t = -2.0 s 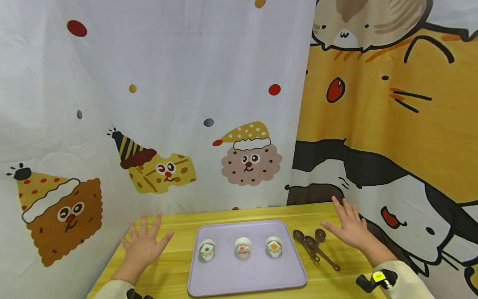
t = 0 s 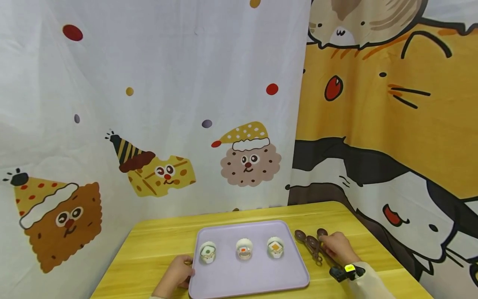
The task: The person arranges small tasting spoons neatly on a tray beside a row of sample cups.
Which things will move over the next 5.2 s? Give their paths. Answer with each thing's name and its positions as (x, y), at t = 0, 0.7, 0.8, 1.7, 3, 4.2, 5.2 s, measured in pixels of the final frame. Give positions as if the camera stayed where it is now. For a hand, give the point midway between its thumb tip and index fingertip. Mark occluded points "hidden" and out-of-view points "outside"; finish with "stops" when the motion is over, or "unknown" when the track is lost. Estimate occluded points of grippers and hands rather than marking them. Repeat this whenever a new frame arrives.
brown plastic tasting spoon: (320, 239) (320, 238) (321, 239) (321, 230) (304, 235) (294, 239) (290, 245)
right hand: (326, 245) (324, 246) (324, 246) (323, 235) (307, 238) (297, 243) (292, 248)

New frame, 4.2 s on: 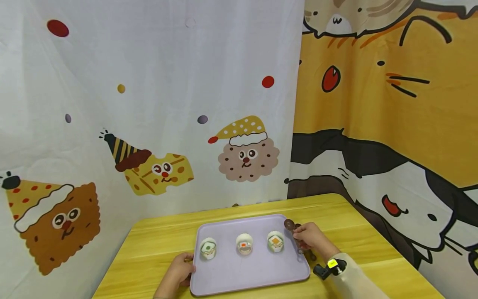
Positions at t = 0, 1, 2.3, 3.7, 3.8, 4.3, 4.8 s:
right hand: (296, 237) (292, 241) (293, 244) (306, 230) (309, 227) (324, 235) (324, 243)

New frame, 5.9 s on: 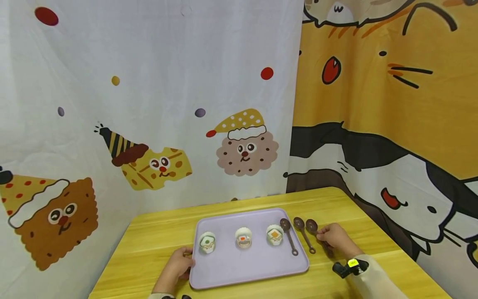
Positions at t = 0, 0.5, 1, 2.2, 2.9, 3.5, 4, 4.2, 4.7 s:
brown plastic tasting spoon: (319, 234) (312, 231) (303, 228) (286, 227) (275, 227) (267, 227) (261, 229) (260, 231) (258, 235)
right hand: (321, 239) (314, 234) (304, 230) (288, 228) (277, 229) (269, 228) (262, 231) (260, 232) (260, 238)

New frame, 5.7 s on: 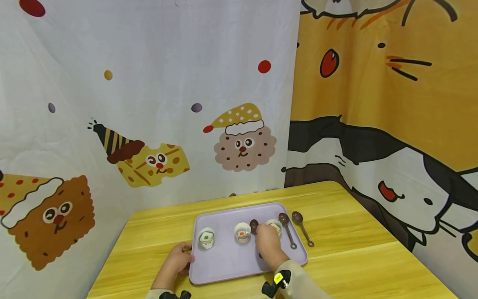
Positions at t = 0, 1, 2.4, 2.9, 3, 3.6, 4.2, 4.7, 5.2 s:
brown plastic tasting spoon: (302, 228) (302, 228) (303, 225) (303, 225) (303, 226) (302, 221) (298, 219) (288, 220) (277, 221)
right hand: (259, 238) (262, 229) (307, 229) (306, 230) (306, 229) (304, 226) (299, 223) (290, 223) (278, 225)

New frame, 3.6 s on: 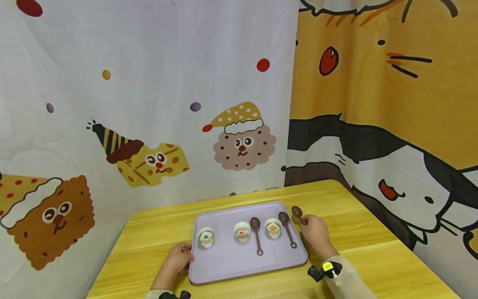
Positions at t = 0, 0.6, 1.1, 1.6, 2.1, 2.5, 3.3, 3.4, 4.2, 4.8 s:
brown plastic tasting spoon: (301, 220) (297, 218) (287, 219) (276, 220) (264, 223) (252, 224) (237, 227) (235, 227) (225, 232) (223, 236)
right hand: (304, 225) (299, 222) (290, 222) (278, 224) (266, 226) (255, 229) (239, 232) (237, 233) (228, 240) (224, 245)

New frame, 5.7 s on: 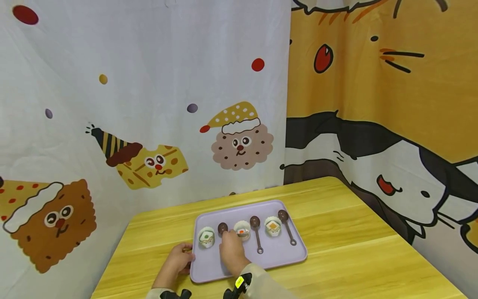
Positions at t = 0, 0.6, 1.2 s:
right hand: (224, 244) (223, 238) (233, 230)

